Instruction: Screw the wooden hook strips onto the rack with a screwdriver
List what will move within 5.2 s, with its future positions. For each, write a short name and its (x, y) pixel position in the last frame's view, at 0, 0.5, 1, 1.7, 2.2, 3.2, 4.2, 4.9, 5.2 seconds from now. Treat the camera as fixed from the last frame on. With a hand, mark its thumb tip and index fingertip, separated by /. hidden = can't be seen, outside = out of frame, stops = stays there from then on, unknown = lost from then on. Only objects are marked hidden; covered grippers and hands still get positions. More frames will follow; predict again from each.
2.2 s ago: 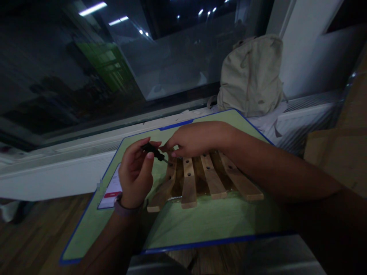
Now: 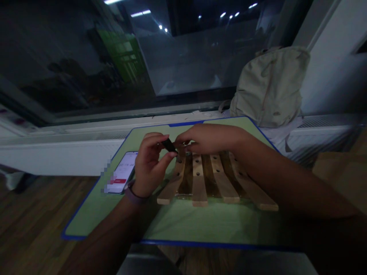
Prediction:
left hand: (177, 152)/(168, 139) (172, 150)/(169, 131) (175, 144)/(170, 131) (171, 149)/(164, 132) (170, 149)/(161, 134) (167, 147)/(160, 129) (166, 146)/(160, 129) (168, 148)/(161, 131) (170, 147)/(163, 131)
right hand: (187, 150)/(179, 155) (188, 145)/(174, 139) (247, 118)/(237, 98) (229, 158)/(223, 152) stops

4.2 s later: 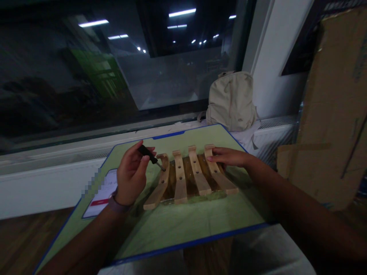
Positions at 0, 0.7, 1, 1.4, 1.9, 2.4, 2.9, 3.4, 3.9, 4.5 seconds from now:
left hand: (149, 157)/(142, 142) (151, 158)/(144, 144) (153, 158)/(145, 144) (150, 157)/(143, 143) (152, 158)/(141, 147) (150, 163)/(143, 147) (151, 163)/(145, 149) (155, 165)/(151, 154) (151, 162)/(146, 149) (155, 163)/(149, 151)

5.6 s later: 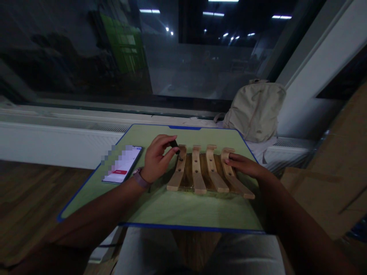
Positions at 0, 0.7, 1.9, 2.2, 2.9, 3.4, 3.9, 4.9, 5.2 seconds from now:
left hand: (177, 150)/(177, 137) (174, 149)/(174, 132) (174, 148)/(175, 134) (177, 150)/(175, 139) (175, 147)/(173, 130) (178, 150)/(176, 135) (176, 147)/(175, 135) (177, 150)/(172, 135) (174, 145)/(171, 130)

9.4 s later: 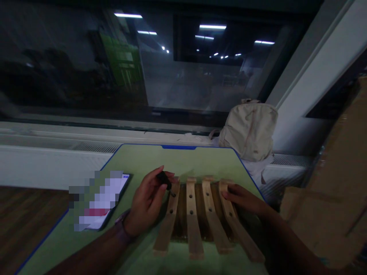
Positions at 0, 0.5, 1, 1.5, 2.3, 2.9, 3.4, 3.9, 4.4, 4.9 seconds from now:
small black screwdriver: (165, 181) (167, 178) (163, 178) (166, 176) (171, 173) (166, 173) (165, 171) (164, 174) (166, 174) (160, 175)
right hand: (221, 192)/(211, 189) (219, 190)/(211, 184) (217, 189)/(211, 183) (213, 185)/(209, 179) (213, 186)/(207, 178) (214, 188)/(208, 181) (215, 186)/(209, 179) (214, 188)/(208, 179) (215, 188)/(210, 184) (215, 188)/(210, 184)

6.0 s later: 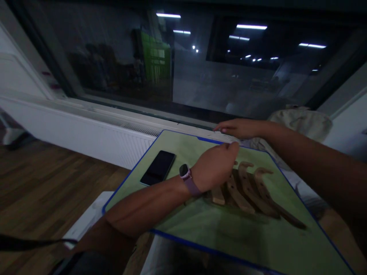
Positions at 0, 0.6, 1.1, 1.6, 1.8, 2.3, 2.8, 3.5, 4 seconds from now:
small black screwdriver: hidden hidden hidden (227, 150) (219, 152) (222, 159) (221, 156) (220, 157) (217, 155)
left hand: (229, 158)/(234, 154) (229, 160)/(235, 155) (232, 158)/(235, 156) (233, 154)/(232, 150) (226, 154)/(226, 146) (228, 163)/(230, 155) (224, 161)/(224, 152) (221, 160)/(222, 149) (221, 158)/(217, 145)
right hand: (219, 132)/(212, 133) (187, 157)/(172, 162) (229, 138)/(220, 132) (265, 179)/(260, 167) (258, 182)/(250, 172) (258, 181)/(249, 172) (259, 180)/(249, 171) (258, 179)/(248, 171) (259, 181)/(247, 173)

